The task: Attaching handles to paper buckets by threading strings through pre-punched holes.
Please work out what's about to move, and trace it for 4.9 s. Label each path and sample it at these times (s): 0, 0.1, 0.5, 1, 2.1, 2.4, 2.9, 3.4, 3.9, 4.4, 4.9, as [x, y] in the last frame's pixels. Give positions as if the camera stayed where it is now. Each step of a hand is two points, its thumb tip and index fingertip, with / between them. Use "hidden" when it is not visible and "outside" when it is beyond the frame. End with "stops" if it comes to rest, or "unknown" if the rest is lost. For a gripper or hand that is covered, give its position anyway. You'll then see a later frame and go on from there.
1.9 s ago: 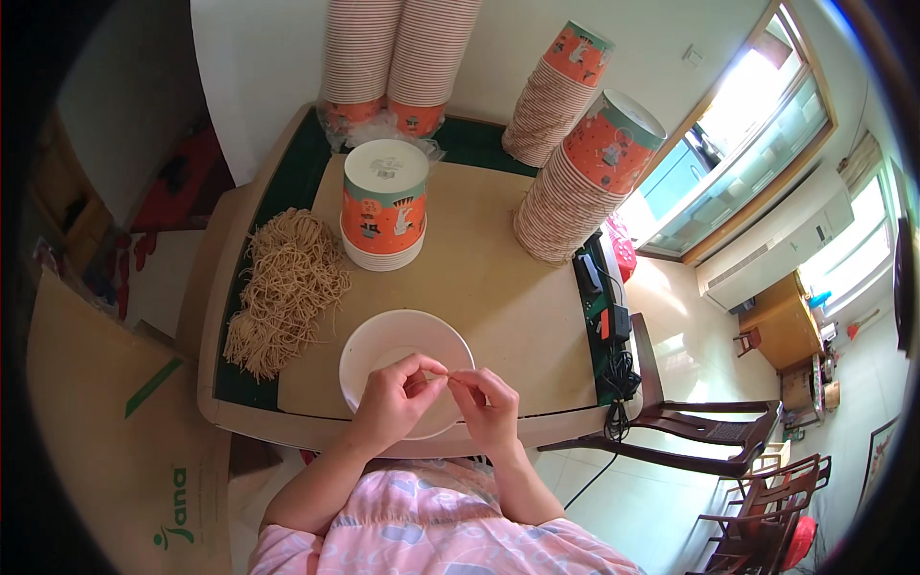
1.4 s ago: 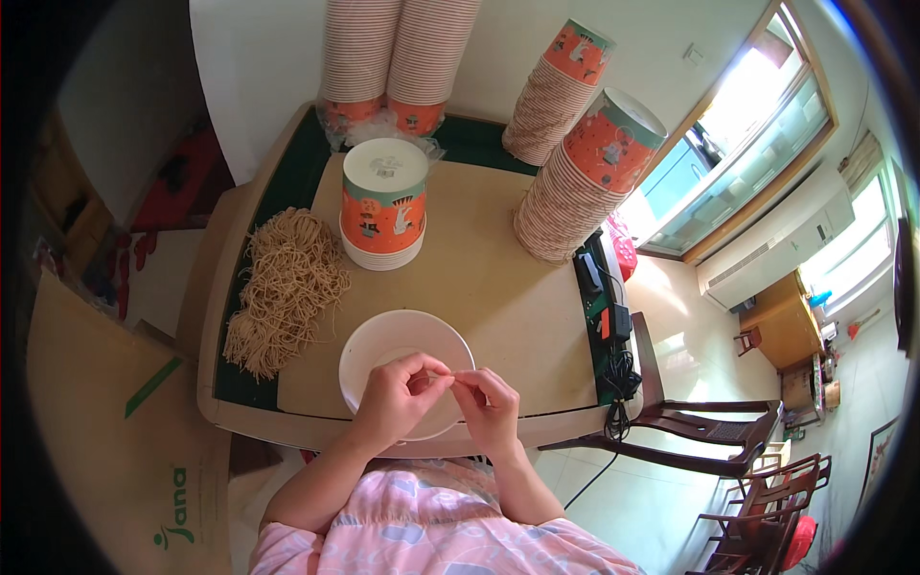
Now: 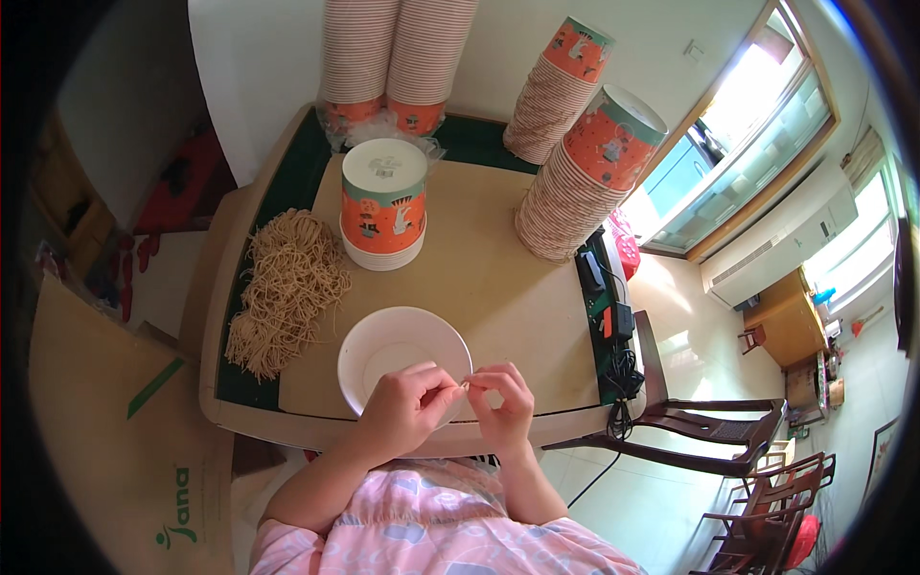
orange Halloween paper bucket: [402, 361] [403, 362] [408, 358] [445, 354] [430, 345] [439, 321] [426, 321] [422, 321] [421, 315] [423, 320] [423, 334]
tan handle string: [463, 384] [462, 386] [455, 383] [447, 325] [436, 325] [424, 308] [406, 317] [390, 310] [390, 310] [392, 317] [462, 393]
left hand: [456, 390]/[449, 393] [456, 392]/[451, 397] [435, 387]/[437, 394] [389, 355]/[414, 337] [407, 396]/[422, 346] [403, 391]/[415, 366] [410, 396]/[414, 390] [433, 385]/[445, 366] [434, 375]/[449, 361] [447, 377]/[455, 369] [461, 384]/[458, 385]
right hand: [469, 385]/[472, 378] [467, 387]/[470, 381] [479, 382]/[482, 377] [485, 296]/[482, 301] [410, 425]/[401, 416] [469, 387]/[460, 379] [544, 369]/[546, 353] [462, 389]/[467, 385] [454, 373]/[457, 368] [459, 376]/[466, 376] [471, 386]/[476, 384]

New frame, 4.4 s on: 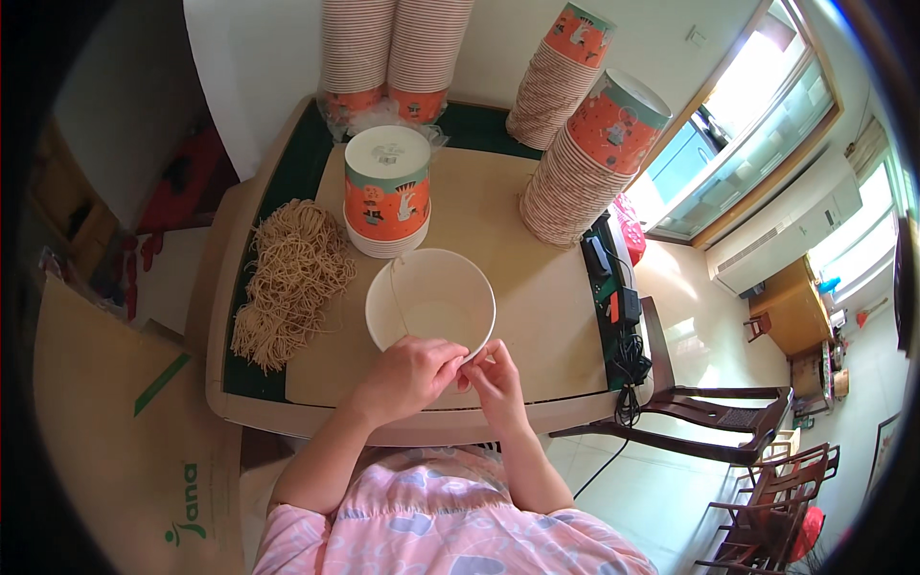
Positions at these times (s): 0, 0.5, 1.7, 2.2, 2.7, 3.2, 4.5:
orange Halloween paper bucket: [430, 306] [430, 321] [431, 324] [434, 324] [430, 322] [431, 322] [441, 325]
tan handle string: [398, 303] [469, 380] [473, 370] [473, 375] [463, 369] [474, 362] [486, 360]
left hand: [455, 363]/[462, 355] [469, 371]/[465, 371] [465, 361]/[465, 357] [470, 378]/[467, 371] [460, 376]/[456, 371] [469, 362]/[466, 363] [491, 350]/[479, 377]
right hand: [466, 362]/[474, 362] [478, 372]/[484, 370] [483, 381]/[492, 370] [476, 385]/[486, 371] [467, 383]/[473, 371] [478, 370]/[482, 363] [490, 370]/[494, 365]

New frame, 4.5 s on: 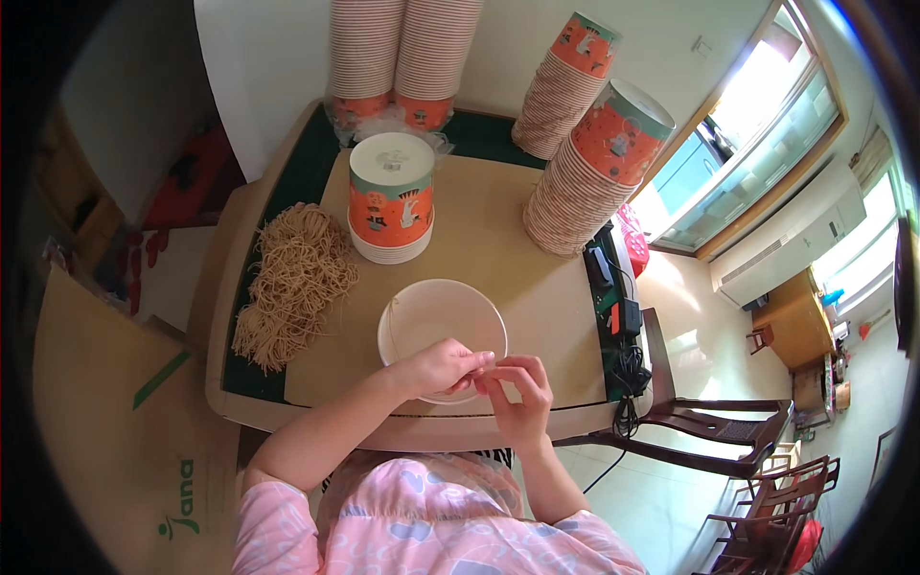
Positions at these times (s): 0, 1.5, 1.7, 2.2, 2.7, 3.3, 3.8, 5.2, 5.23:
orange Halloween paper bucket: [441, 332] [425, 331] [424, 331] [421, 339] [421, 342] stops
left hand: [490, 357]/[477, 384] [483, 355]/[482, 366] [483, 358]/[482, 366] [476, 392]/[476, 389] [474, 399]/[473, 395] [470, 391]/[468, 387] [469, 388]/[468, 384] [472, 395]/[474, 392] [472, 397]/[474, 393]

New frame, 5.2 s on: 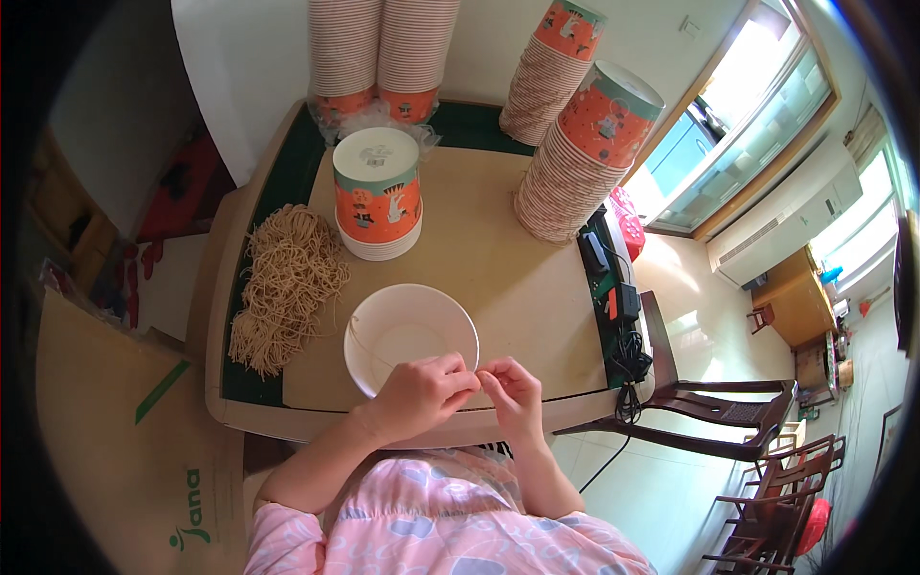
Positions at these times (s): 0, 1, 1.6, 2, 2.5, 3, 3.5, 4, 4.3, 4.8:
tan handle string: [477, 374] [473, 378] [473, 375] [471, 376] [467, 375] [456, 373] stops
left hand: [469, 391]/[470, 388] [465, 381]/[462, 379] [468, 387]/[462, 383] [461, 383]/[461, 379] [460, 381]/[455, 381] [447, 374]/[444, 372] stops
right hand: [480, 375]/[480, 372] [479, 382]/[473, 378] [477, 382]/[472, 377] [476, 381]/[471, 375] [473, 381]/[470, 375] [466, 388]/[467, 367] [461, 377]/[454, 365] [461, 377]/[458, 354] [452, 384]/[459, 364] [457, 381]/[461, 375]

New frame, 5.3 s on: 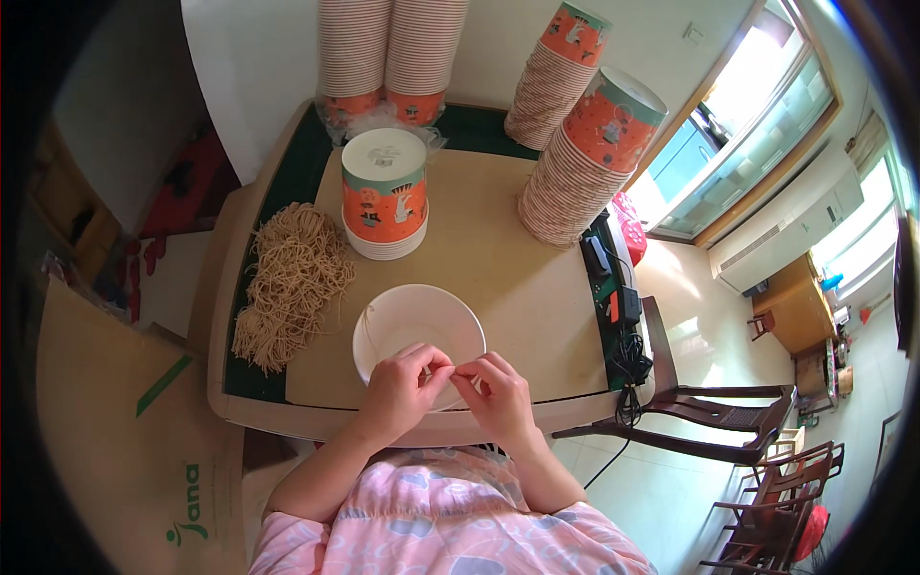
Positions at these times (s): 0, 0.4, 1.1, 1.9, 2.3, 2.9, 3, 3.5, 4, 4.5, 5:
orange Halloween paper bucket: [418, 339] [417, 338] [418, 338] [415, 340] [423, 345] [417, 350] [418, 351] [422, 358] [433, 368] [459, 385] [653, 54]
tan handle string: [453, 371] [453, 372] [456, 375] [461, 373] [475, 378] [468, 369] [473, 371] [358, 343] [369, 358] hidden hidden
left hand: [448, 369]/[442, 368] [448, 367]/[442, 364] [454, 364]/[447, 364] [456, 364]/[450, 363] [470, 390]/[465, 391] [454, 370]/[453, 378] [461, 376]/[460, 381] [381, 301]/[378, 305] [384, 337]/[381, 335] [393, 324]/[392, 325] [400, 320]/[397, 318]
right hand: [458, 378]/[461, 372] [458, 380]/[462, 376] [462, 387]/[465, 386] [459, 382]/[466, 381] [476, 380]/[481, 371] [485, 375]/[490, 366] [483, 368]/[487, 357] [467, 330]/[465, 328] [469, 333]/[465, 325] [485, 337]/[472, 331] [681, 48]/[678, 21]

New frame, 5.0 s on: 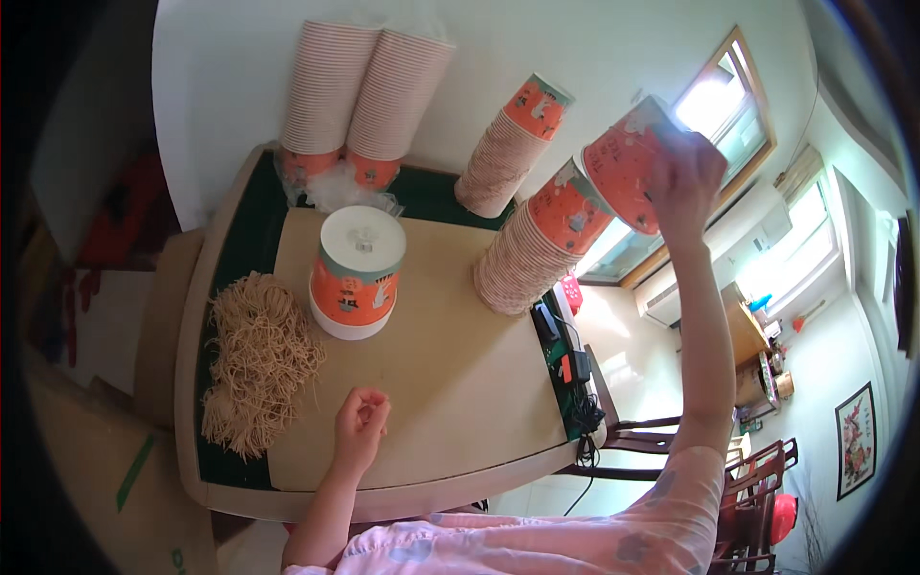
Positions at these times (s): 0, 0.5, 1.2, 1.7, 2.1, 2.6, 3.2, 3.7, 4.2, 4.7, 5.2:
orange Halloween paper bucket: [637, 164] [577, 206] stops
orange Halloween paper bucket: [358, 266] [358, 266] [358, 266] [362, 268] [360, 271] [374, 270] [387, 250] [409, 326] [429, 404] [427, 401] [421, 398]
left hand: [386, 404]/[382, 402] [353, 390]/[352, 391] [317, 312]/[309, 306] [332, 321]/[327, 322] [317, 300]/[311, 295] [325, 297]/[327, 300] [333, 282]/[330, 283] [353, 327]/[349, 321] outside outside [337, 447]/[331, 432]
right hand: [666, 165]/[670, 142] [572, 209]/[574, 182] [400, 300]/[398, 303] [398, 298]/[397, 303] [407, 297]/[403, 299] [415, 291]/[410, 294] [424, 283]/[421, 279] [505, 300]/[491, 302] [444, 459]/[449, 454] [451, 478]/[450, 467] [428, 521]/[421, 517]

